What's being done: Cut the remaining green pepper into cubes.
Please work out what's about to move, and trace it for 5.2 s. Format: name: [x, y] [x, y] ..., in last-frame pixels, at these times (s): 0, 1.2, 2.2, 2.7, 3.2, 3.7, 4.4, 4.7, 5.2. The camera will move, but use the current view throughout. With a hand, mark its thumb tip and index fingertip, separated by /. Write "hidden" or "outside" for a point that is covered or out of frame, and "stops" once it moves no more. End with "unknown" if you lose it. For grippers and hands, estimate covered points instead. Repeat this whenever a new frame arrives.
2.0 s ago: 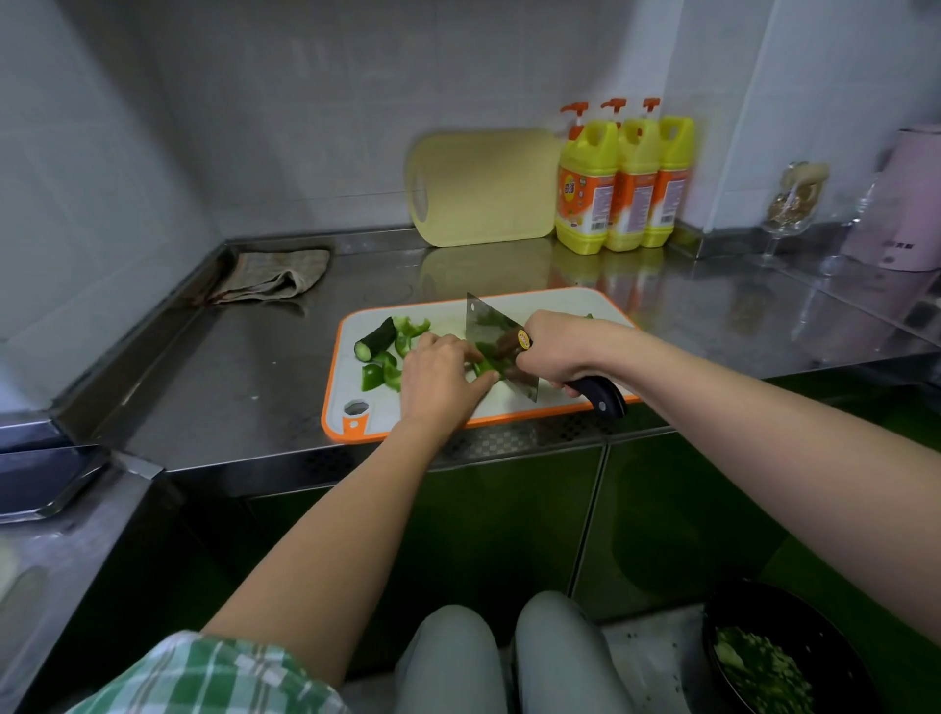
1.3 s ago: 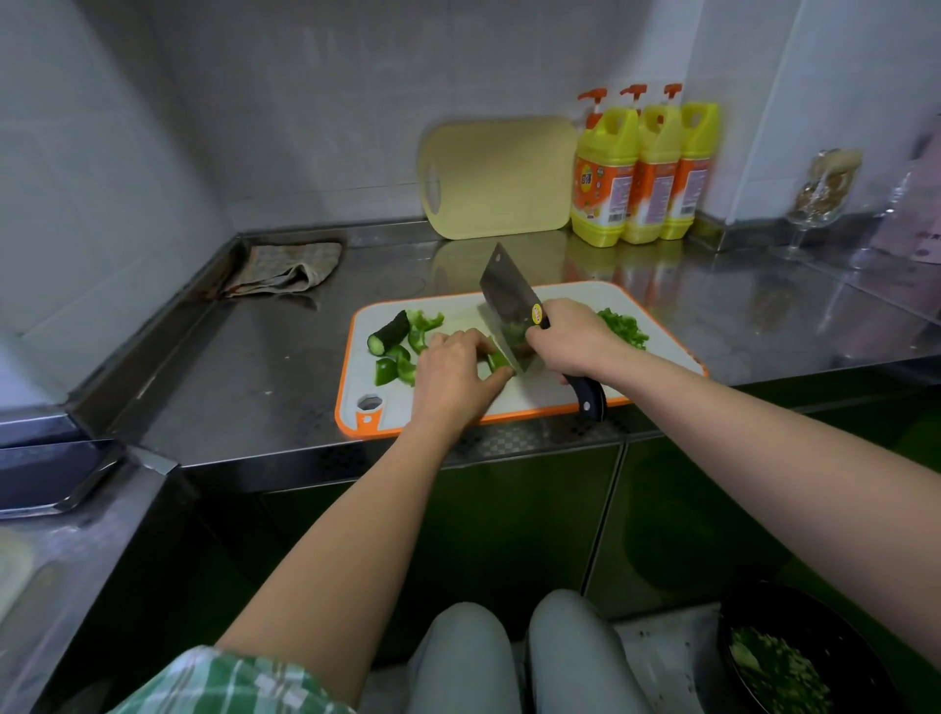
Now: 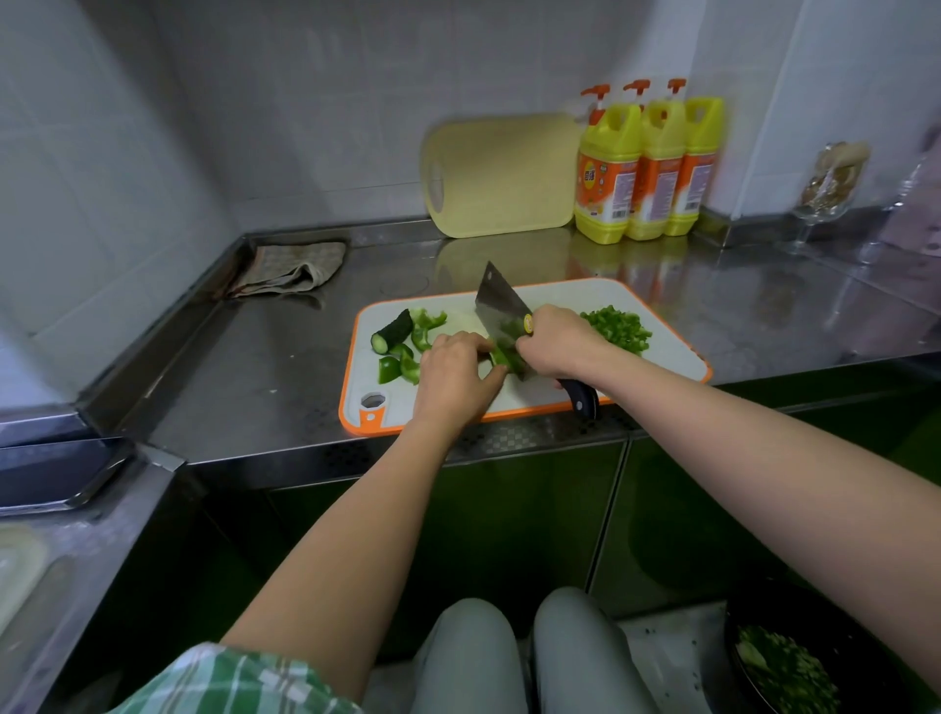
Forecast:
cleaver with black handle: [516, 324] [523, 333] [519, 330] [526, 334] [539, 330] [536, 326] [528, 328] [522, 327] [514, 325]
left hand: [503, 359]/[489, 342] [500, 359]/[487, 340] [503, 359]/[494, 346] [503, 359]/[494, 353] [516, 355]/[503, 338] [494, 339]/[481, 343] [498, 340]/[493, 354] stops
right hand: [530, 340]/[536, 349] [544, 348]/[548, 364] [542, 347]/[546, 360] [550, 349]/[554, 362] [557, 344]/[565, 354] [558, 336]/[565, 346] [544, 339]/[553, 348] [541, 342]/[549, 352] [529, 344]/[532, 345]

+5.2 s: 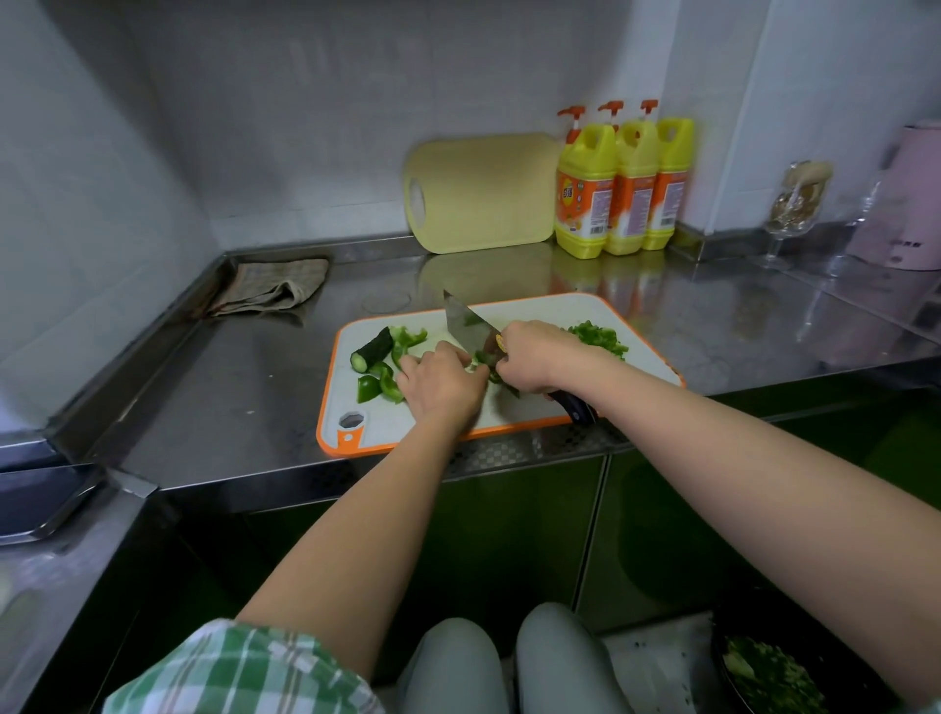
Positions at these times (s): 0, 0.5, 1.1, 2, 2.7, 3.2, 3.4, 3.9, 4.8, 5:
cleaver with black handle: [491, 343] [503, 337] [549, 314] [456, 369] [438, 374] [442, 369] [442, 366] [442, 346] [529, 304] [527, 301]
green pepper piece / strips: [484, 365] [486, 368] [492, 372] [466, 361] [466, 361] [466, 361] hidden hidden [482, 364] [476, 336]
left hand: [481, 361]/[463, 356] [482, 365]/[470, 355] [494, 366]/[492, 355] [424, 346]/[440, 359] [414, 347]/[433, 360] [415, 340]/[433, 359] [410, 336]/[433, 356] [417, 318]/[439, 344] [483, 355]/[481, 349] [476, 327]/[474, 324]
right hand: [506, 362]/[509, 362] [519, 353]/[528, 362] [557, 332]/[559, 340] [488, 332]/[475, 330] [445, 348]/[438, 333] [461, 338]/[459, 331] [454, 338]/[455, 333] [454, 381]/[446, 350] [541, 327]/[542, 337] [540, 325]/[540, 336]

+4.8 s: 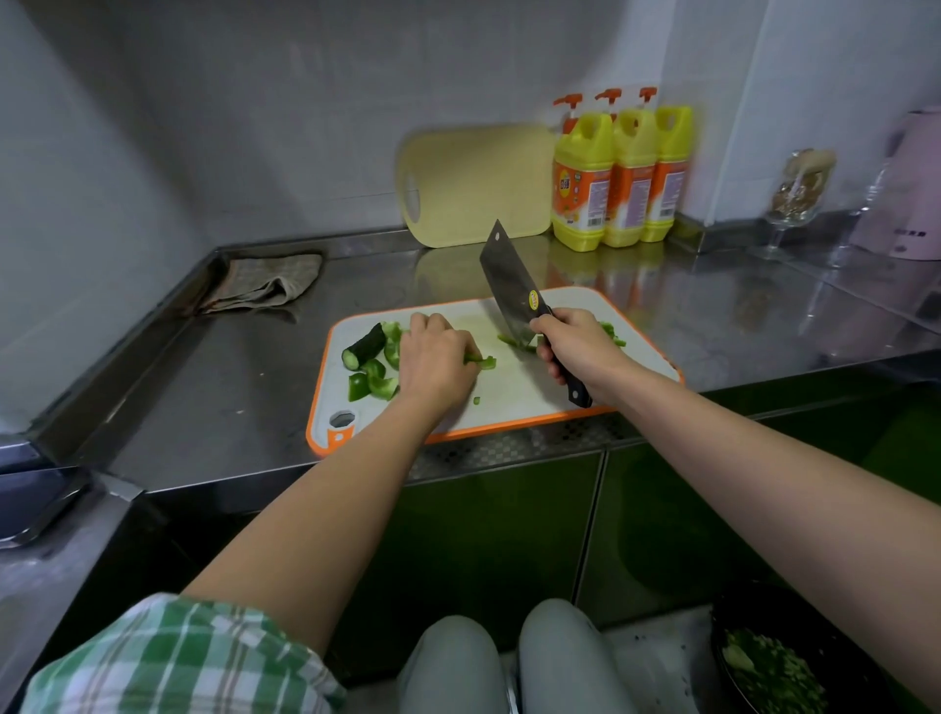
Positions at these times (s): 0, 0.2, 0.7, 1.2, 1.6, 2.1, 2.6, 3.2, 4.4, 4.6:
cleaver with black handle: [523, 299] [521, 296] [515, 298] [524, 294] [536, 290] [577, 279] [545, 302] [561, 338] [533, 331] [528, 330]
green pepper piece / strips: [476, 361] [469, 332] [449, 325] [461, 348] [467, 354] [529, 339] [453, 281] [458, 322] [476, 365] [474, 367]
left hand: [477, 352]/[476, 345] [469, 322]/[468, 320] [442, 313]/[443, 305] [453, 346]/[439, 330] [447, 345]/[441, 334] [522, 337]/[510, 323] [443, 292]/[437, 297] [453, 324]/[440, 328] [483, 375]/[470, 331] [472, 378]/[467, 341]
right hand: [536, 323]/[537, 333] [534, 321]/[535, 331] [527, 324]/[525, 333] [536, 320]/[535, 328] [548, 317]/[549, 326] [585, 305]/[587, 309] [556, 314]/[557, 324] [573, 336]/[573, 367] [545, 342]/[547, 363] [541, 340]/[546, 370]

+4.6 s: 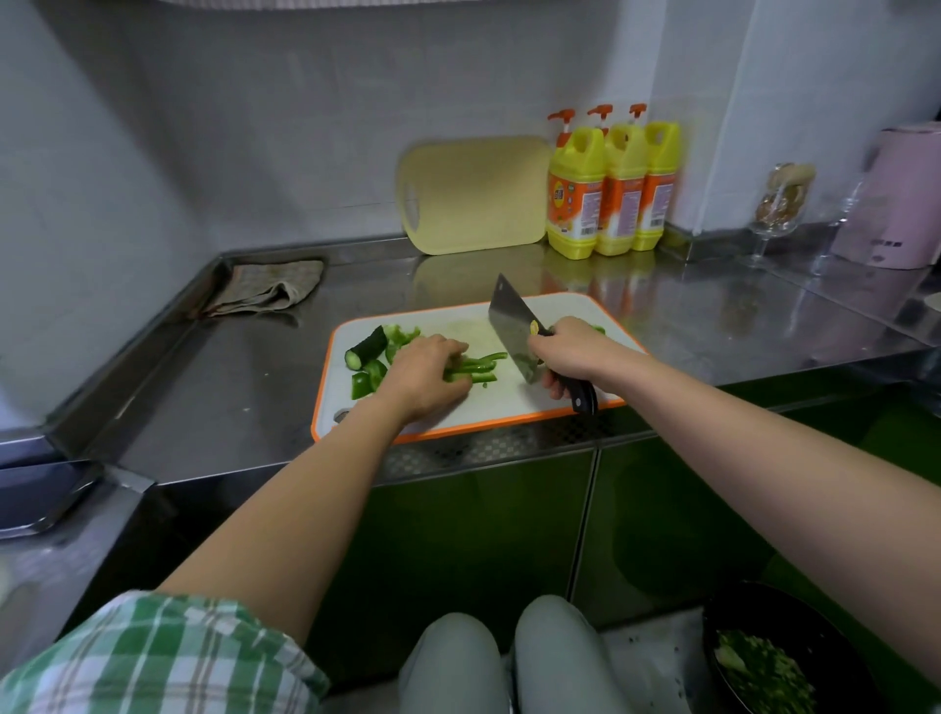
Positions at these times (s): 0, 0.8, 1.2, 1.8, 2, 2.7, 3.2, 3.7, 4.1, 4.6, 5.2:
cleaver with black handle: [523, 331] [514, 332] [506, 334] [504, 336] [501, 325] [497, 328] [502, 335] [502, 316] [497, 335] [497, 316] [488, 329]
green pepper piece / strips: [472, 367] [490, 363] [491, 363] [491, 364] [491, 363] [491, 366] [489, 366] [488, 364] [488, 366] [484, 367] [481, 370]
left hand: [470, 377]/[465, 342] [485, 362]/[483, 353] [486, 363]/[483, 354] [486, 363]/[485, 356] [485, 363]/[484, 355] [486, 366]/[485, 355] [485, 367]/[480, 358] [482, 368]/[481, 359] [483, 367]/[481, 361] [474, 366]/[476, 364] [475, 370]/[476, 370]
right hand: [535, 341]/[540, 368] [532, 342]/[538, 356] [524, 347]/[531, 357] [522, 348]/[532, 360] [517, 339]/[526, 350] [515, 344]/[520, 355] [525, 347]/[530, 359] [519, 333]/[523, 345] [516, 346]/[524, 357] [518, 332]/[522, 345] [506, 345]/[510, 358]

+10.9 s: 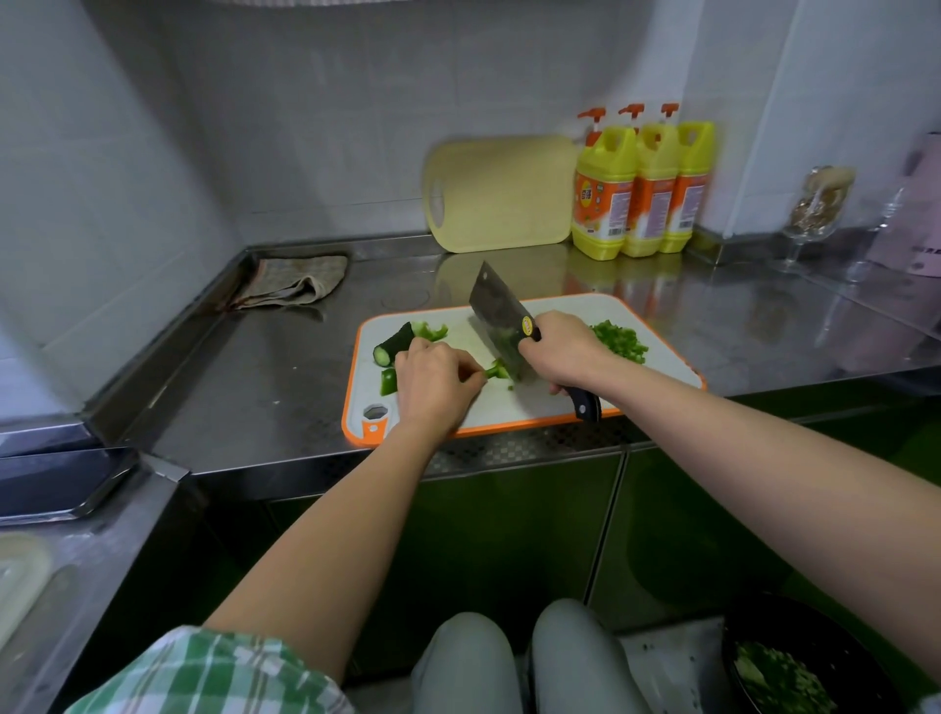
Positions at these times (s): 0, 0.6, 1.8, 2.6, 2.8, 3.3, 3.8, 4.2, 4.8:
cleaver with black handle: [512, 324] [499, 338] [503, 331] [493, 334] [510, 312] [506, 337] [510, 314] [512, 334] [510, 314]
right hand: [531, 339]/[537, 355] [521, 352]/[524, 364] [521, 348]/[525, 360] [517, 350]/[520, 363] [529, 331]/[536, 346] [532, 354]/[535, 366] [531, 335]/[536, 349] [533, 348]/[539, 359] [528, 331]/[534, 346]

